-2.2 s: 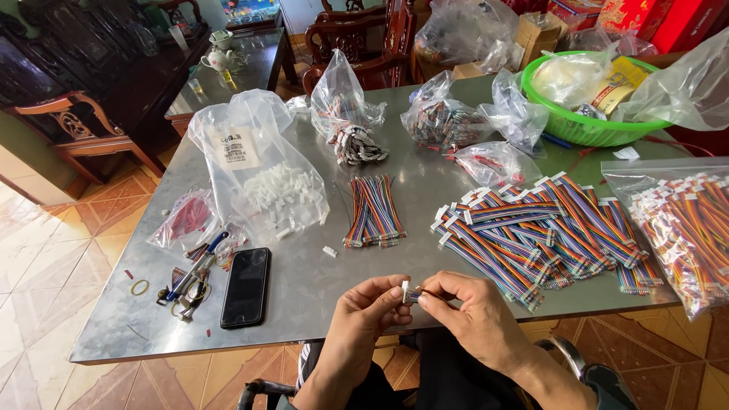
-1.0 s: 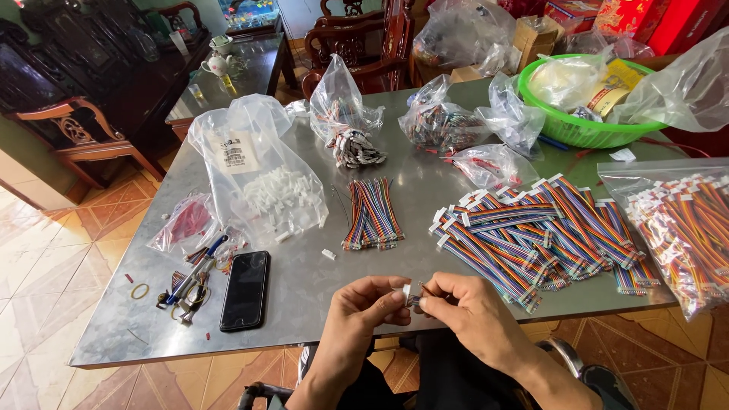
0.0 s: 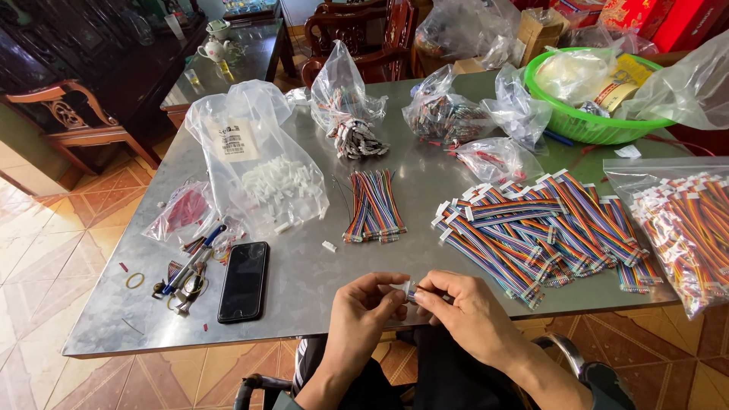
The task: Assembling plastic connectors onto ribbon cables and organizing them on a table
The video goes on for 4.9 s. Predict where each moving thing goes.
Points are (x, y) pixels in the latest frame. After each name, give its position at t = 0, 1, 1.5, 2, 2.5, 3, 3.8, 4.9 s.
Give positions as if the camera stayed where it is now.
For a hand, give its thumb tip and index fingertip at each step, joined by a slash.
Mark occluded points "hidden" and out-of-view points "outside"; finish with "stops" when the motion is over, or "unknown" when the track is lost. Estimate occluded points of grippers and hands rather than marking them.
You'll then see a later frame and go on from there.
rainbow ribbon cable: (439, 300) (426, 300) (423, 304) (448, 313) (418, 291) (443, 347) (471, 342) (465, 352)
white plastic connector: (407, 289) (403, 284) (405, 284) (434, 249) (398, 226) (407, 289) (426, 282) (416, 292)
left hand: (404, 291)/(410, 281) (399, 282)/(402, 296) (399, 282)/(398, 299) (473, 357)/(454, 336) (442, 332)/(442, 328) (428, 310)/(406, 286) (424, 305)/(424, 292) (409, 293)/(415, 287)
right hand: (415, 295)/(418, 311) (410, 295)/(410, 309) (411, 298)/(409, 311) (439, 264)/(435, 269) (423, 308)/(423, 316) (424, 295)/(424, 306) (427, 294)/(428, 309) (434, 298)/(430, 311)

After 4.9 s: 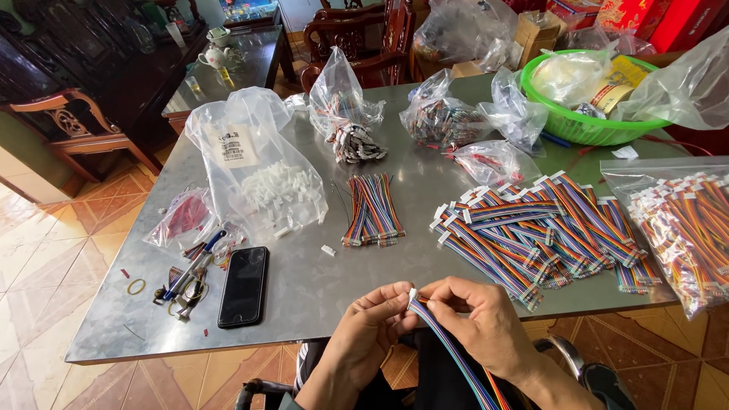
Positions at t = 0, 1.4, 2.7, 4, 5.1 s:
rainbow ribbon cable: (461, 355) (464, 355) (435, 312) (440, 321) (442, 329)
left hand: (406, 297)/(412, 291) (410, 297)/(414, 292) (405, 293)/(403, 285) stops
right hand: (430, 302)/(426, 315) (432, 298)/(435, 313) (416, 296)/(420, 306) stops

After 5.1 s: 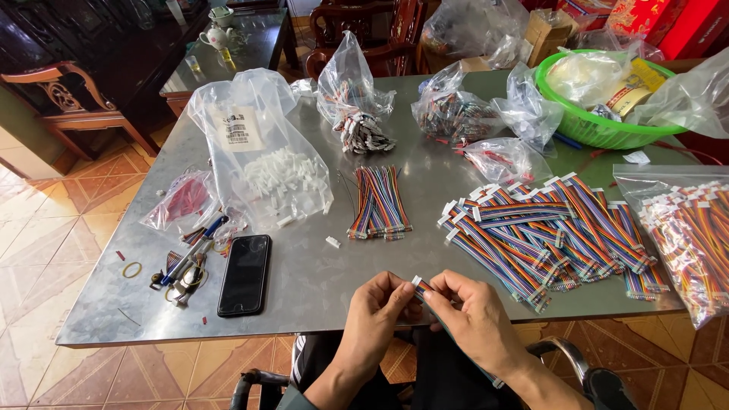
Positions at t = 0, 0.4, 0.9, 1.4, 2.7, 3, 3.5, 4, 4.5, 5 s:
rainbow ribbon cable: (450, 327) (453, 336) (444, 344) (454, 340) (455, 331) (459, 322) (477, 306) (485, 302) hidden hidden
white plastic connector: (417, 280) (415, 275) (412, 281) (408, 284) (410, 276) (410, 271) (443, 247) (442, 242) hidden hidden
rainbow ribbon cable: hidden hidden hidden hidden hidden hidden hidden (366, 187) (409, 234) (426, 262)
left hand: (410, 283)/(411, 297) (407, 278)/(414, 285) (415, 292)/(407, 270) (415, 292)/(407, 276) (415, 278)/(411, 294) (415, 273)/(413, 287) (415, 225)/(390, 209) (358, 213)/(368, 196) (413, 287)/(397, 251) (423, 306)/(404, 266)
right hand: (425, 292)/(426, 308) (424, 290)/(425, 304) (421, 297)/(423, 310) (420, 297)/(424, 309) (421, 298)/(429, 315) (425, 294)/(437, 300) (453, 268)/(463, 284) (455, 264)/(462, 275) (418, 287)/(413, 279) (429, 294)/(424, 300)

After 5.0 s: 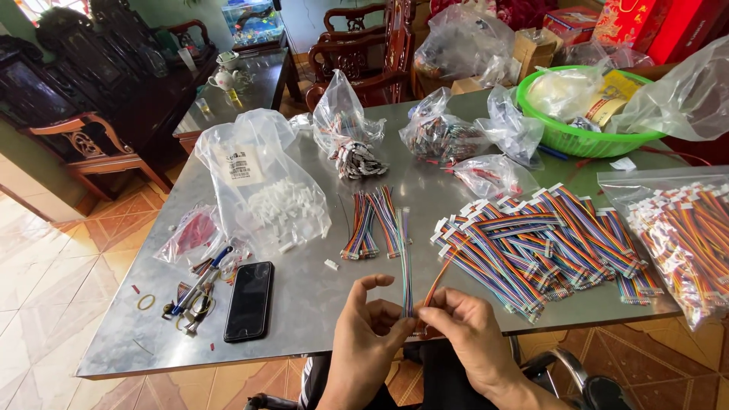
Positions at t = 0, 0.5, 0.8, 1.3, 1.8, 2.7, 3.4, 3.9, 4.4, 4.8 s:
rainbow ribbon cable: (415, 279) (429, 292) (428, 306) (438, 336) (429, 364) (453, 342) (447, 306) (437, 308) stops
white plastic connector: (331, 264) (331, 264) (331, 264) (331, 264) (331, 264) (331, 264) (364, 279) (393, 293) (400, 298) (401, 301)
left hand: (413, 322)/(394, 285) (418, 339)/(403, 293) (420, 357)/(405, 298) (430, 384)/(420, 326) (416, 311)/(412, 317) (395, 301)/(390, 292) (369, 294)/(371, 296) (394, 297)/(394, 289) (394, 296)/(402, 290) (396, 298)/(403, 293)
right hand: (419, 310)/(415, 316) (409, 324)/(411, 327) (412, 316)/(413, 319) (428, 293)/(434, 295) (409, 322)/(411, 335) (416, 307)/(415, 313) (421, 301)/(439, 318) (419, 309)/(419, 319) stops

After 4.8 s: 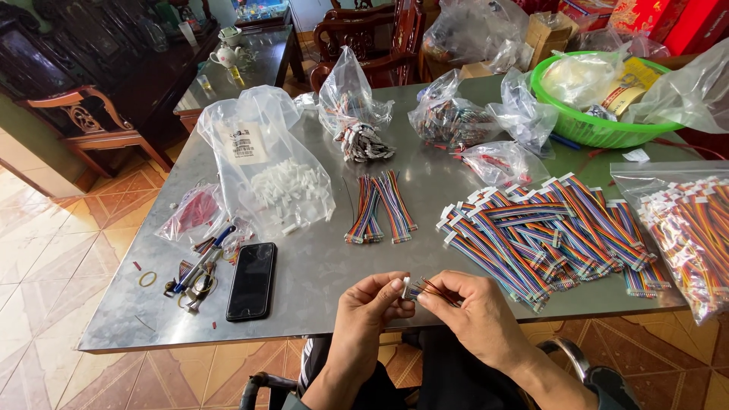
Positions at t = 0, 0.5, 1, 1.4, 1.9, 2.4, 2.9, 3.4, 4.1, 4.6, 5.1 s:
rainbow ribbon cable: (440, 297) (446, 303) (445, 301) (443, 301) (440, 302) (440, 302) (434, 304) (431, 303) (430, 284) (440, 317) (441, 351)
white plastic connector: (406, 286) (411, 296) (411, 291) (412, 291) (408, 288) (407, 288) (408, 287) (410, 285) (423, 222) (433, 261) (406, 298)
left hand: (400, 283)/(408, 278) (408, 297)/(413, 283) (407, 299)/(410, 284) (407, 298)/(414, 288) (406, 295)/(410, 281) (409, 296)/(409, 283) (407, 287)/(409, 303) (408, 286)/(404, 304) (444, 326)/(432, 341) (458, 370)/(451, 374) (429, 296)/(418, 300)
right hand: (422, 297)/(426, 308) (424, 296)/(428, 312) (420, 296)/(418, 308) (418, 297)/(418, 310) (418, 300)/(417, 312) (417, 299)/(420, 310) (415, 299)/(410, 310) (412, 302)/(410, 312) (434, 314)/(435, 323) (437, 281)/(436, 285) (419, 307)/(426, 323)

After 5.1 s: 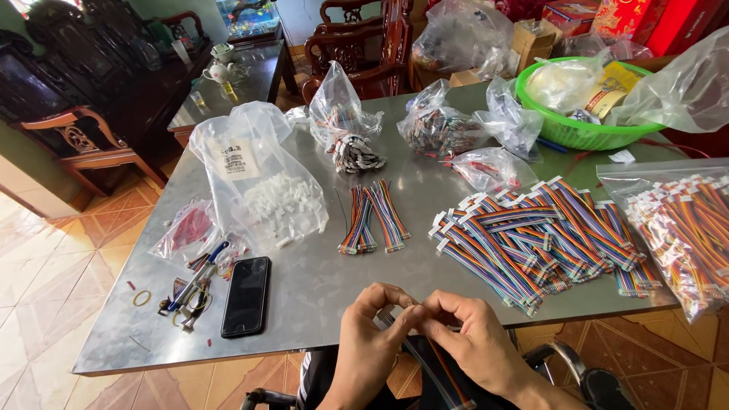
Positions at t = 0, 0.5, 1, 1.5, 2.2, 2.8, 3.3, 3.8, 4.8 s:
rainbow ribbon cable: (435, 362) (448, 353) (453, 361) (452, 363) (457, 362) (444, 318) (439, 322) (476, 249) hidden
white plastic connector: (398, 311) (398, 315) (402, 306) (407, 306) (411, 304) (407, 305) (408, 307) (437, 230) hidden
left hand: (422, 307)/(411, 311) (419, 311)/(413, 316) (398, 306)/(401, 299) (401, 305)/(402, 302) (408, 308)/(406, 299) (412, 314)/(406, 299) (411, 314)/(408, 308) (406, 267)/(391, 242) (385, 262)/(375, 245)
right hand: (413, 318)/(420, 334) (422, 315)/(420, 326) (423, 311)/(423, 322) (421, 311)/(423, 324) (427, 312)/(432, 327) (420, 311)/(419, 318) (417, 310)/(423, 320) (461, 254)/(466, 231) (435, 260)/(438, 266)

